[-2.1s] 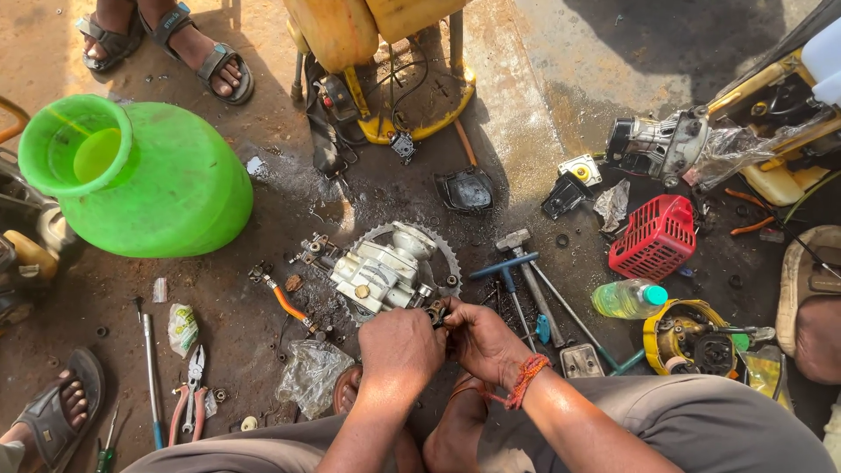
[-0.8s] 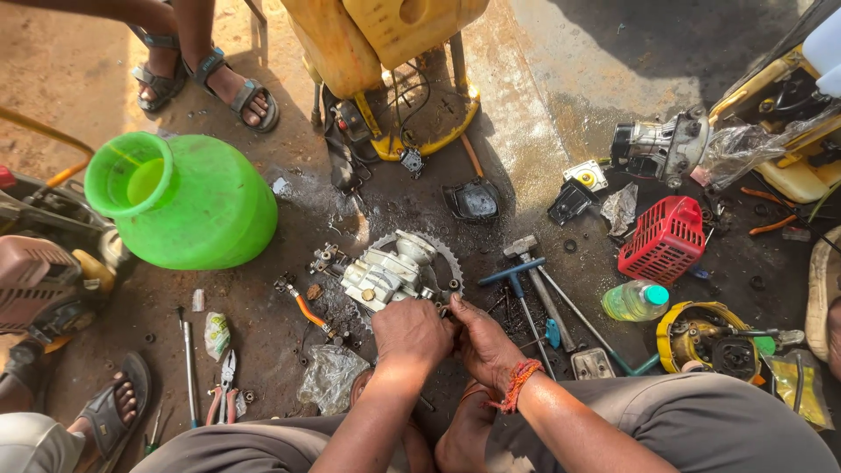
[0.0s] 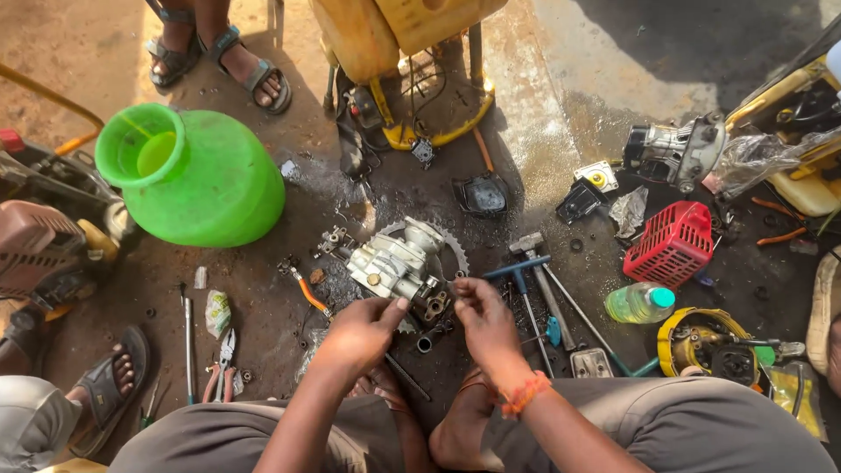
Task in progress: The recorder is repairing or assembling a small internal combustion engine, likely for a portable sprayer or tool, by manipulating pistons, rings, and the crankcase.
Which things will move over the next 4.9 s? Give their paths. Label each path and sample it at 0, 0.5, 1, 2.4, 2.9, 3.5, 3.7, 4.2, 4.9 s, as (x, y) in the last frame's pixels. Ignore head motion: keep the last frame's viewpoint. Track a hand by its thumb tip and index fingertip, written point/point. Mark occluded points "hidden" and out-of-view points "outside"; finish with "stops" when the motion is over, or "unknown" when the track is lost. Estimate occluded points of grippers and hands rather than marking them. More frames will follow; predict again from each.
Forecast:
silver metal engine pump assembly: (398, 271) (407, 276) (387, 277) (357, 298) (379, 276) (372, 280) (368, 278) stops
short dark metal tube: (424, 344) (431, 356) (430, 351) hidden (456, 279) (460, 278) (460, 282) (458, 273) (458, 273)
left hand: (408, 301)/(398, 317) (397, 241)/(347, 218) (430, 261)/(403, 221) (416, 250)/(365, 168) (410, 250)/(376, 213) (429, 252)/(402, 203) (413, 282)/(414, 221) (335, 263)/(325, 229) (311, 266)/(298, 239)
right hand: (461, 305)/(452, 290) (448, 354)/(423, 337) (443, 350)/(422, 333) unknown

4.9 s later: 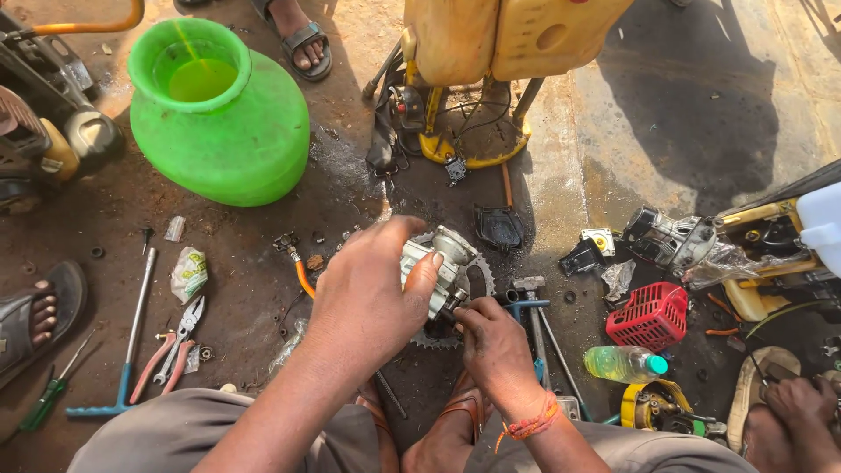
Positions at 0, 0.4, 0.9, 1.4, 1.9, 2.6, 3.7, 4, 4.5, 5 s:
silver metal engine pump assembly: (427, 273) (413, 278) (424, 275) (420, 273) (435, 275) (475, 254) (438, 277) (432, 275) stops
thin metal pick rod: hidden hidden hidden hidden hidden hidden (489, 342) (477, 349) (476, 348) (467, 345)
left hand: (432, 260)/(414, 228) (434, 343)/(423, 338) (452, 322)/(451, 341) (454, 320)/(457, 335) (481, 334)/(453, 336) (480, 276)/(460, 254) (451, 342)/(452, 241) (444, 331)/(452, 238) (434, 324)/(449, 239) (441, 331)/(447, 238)
right hand: (461, 328)/(456, 313) (465, 339)/(454, 310) (472, 331)/(471, 309) (477, 331)/(475, 309) (563, 289)/(565, 283) (509, 322)/(506, 318) (504, 358)/(493, 352) (502, 363)/(488, 358) (492, 358)/(480, 351) (472, 342)/(468, 345)

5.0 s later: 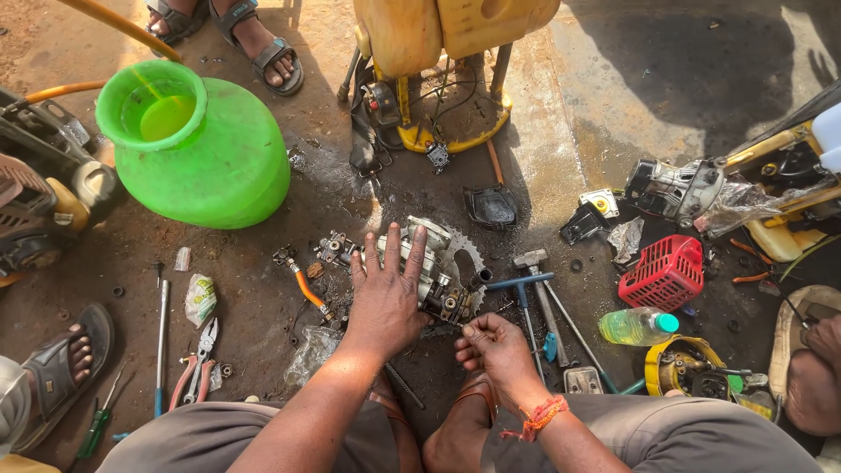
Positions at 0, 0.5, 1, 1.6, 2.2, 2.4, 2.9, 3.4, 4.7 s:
left hand: (431, 321)/(419, 227) (428, 314)/(419, 225) (428, 315)/(420, 226) (421, 314)/(420, 225) (425, 314)/(413, 225) (425, 319)/(413, 224) (424, 311)/(413, 224) (420, 310)/(413, 223) (471, 334)/(477, 319)
right hand: (469, 327)/(467, 329) (466, 329)/(467, 328) (461, 326)/(460, 331) (459, 320)/(457, 335) (461, 318)/(458, 333) (463, 317)/(458, 336) (464, 319)/(457, 336) (462, 319)/(456, 333) (505, 306)/(501, 299)

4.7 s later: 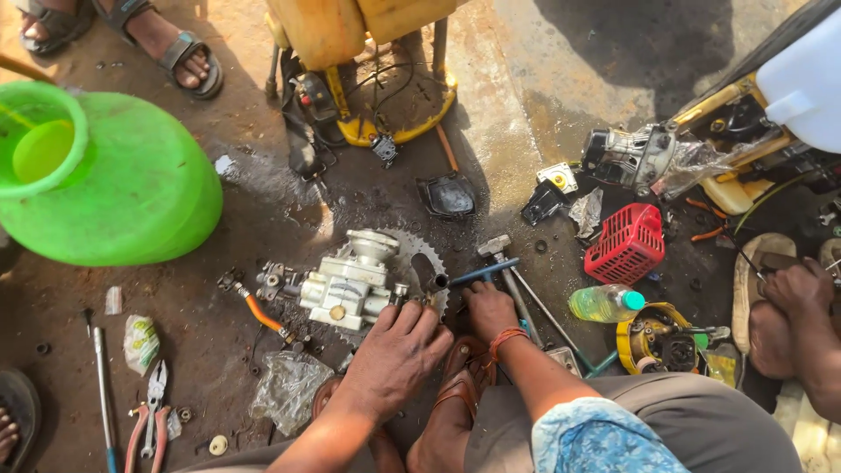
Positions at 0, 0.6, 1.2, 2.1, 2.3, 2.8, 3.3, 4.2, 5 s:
left hand: (431, 357)/(435, 339) (412, 332)/(418, 305) (382, 295)/(382, 248) (381, 305)/(393, 257) (376, 306)/(392, 254) (366, 277)/(372, 237) (375, 270)/(362, 230) (377, 275)/(359, 230) (378, 277)/(360, 232)
right hand: (473, 306)/(469, 298) (487, 277)/(483, 277) (452, 307)/(445, 307) (455, 309)/(449, 311) (448, 309)/(443, 311) (447, 319)/(448, 308) (438, 316)/(436, 315) (440, 312)/(440, 305) (432, 310)/(431, 316)

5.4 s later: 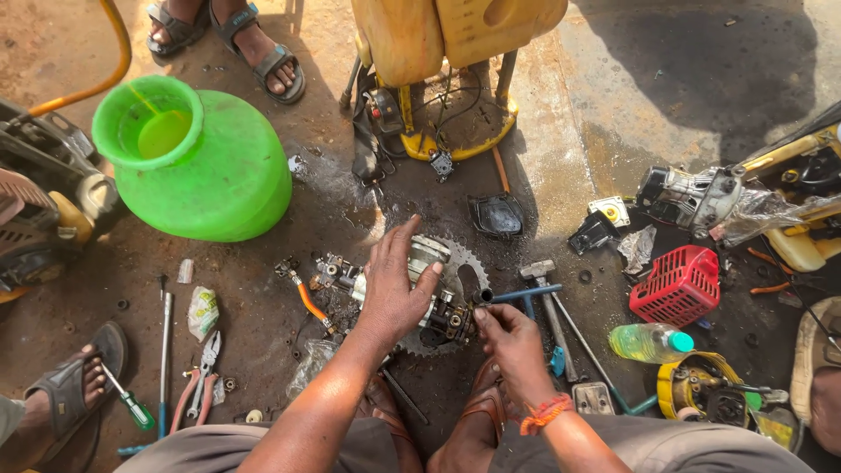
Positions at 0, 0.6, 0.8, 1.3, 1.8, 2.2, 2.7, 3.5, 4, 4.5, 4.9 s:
left hand: (436, 267)/(416, 218) (442, 295)/(416, 223) (444, 295)/(417, 230) (441, 282)/(413, 230) (448, 270)/(412, 223) (447, 272)/(411, 224) (445, 272)/(411, 225) (457, 301)/(446, 292) (453, 295)/(451, 276) (453, 291)/(455, 260) (454, 292)/(453, 268)

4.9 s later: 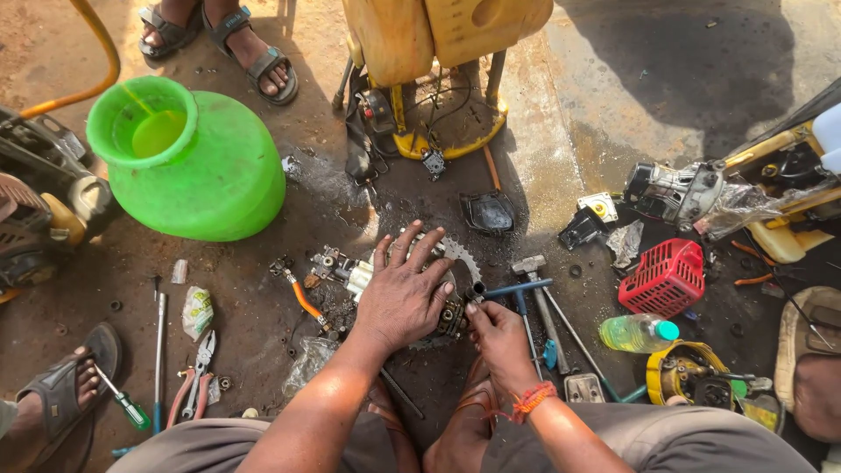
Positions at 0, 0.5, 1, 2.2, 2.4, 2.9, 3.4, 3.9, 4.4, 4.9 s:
thin metal pick rod: (464, 305) (464, 305) (465, 300) (463, 328) (460, 324) (463, 319) (459, 320) hidden hidden hidden
blue T-handle socket wrench: (524, 315) (524, 315) (524, 315) (524, 315) (524, 315) (524, 315) (524, 315) (530, 320) (535, 309) (782, 299)
left hand: (449, 286)/(447, 263) (452, 282)/(445, 260) (453, 282)/(446, 261) (447, 276)/(445, 247) (446, 273)/(442, 238) (443, 263)/(432, 222) (446, 264)/(431, 224) (458, 275)/(437, 224) (474, 351)/(451, 287) (533, 328)/(499, 312)
right hand: (469, 309)/(466, 319) (469, 308)/(467, 313) (470, 303)/(466, 318) (462, 328)/(460, 340) (460, 328)/(458, 346) (461, 324)/(457, 339) (462, 322)/(456, 339) (498, 304)/(511, 294) (530, 300)/(526, 272) (831, 307)/outside

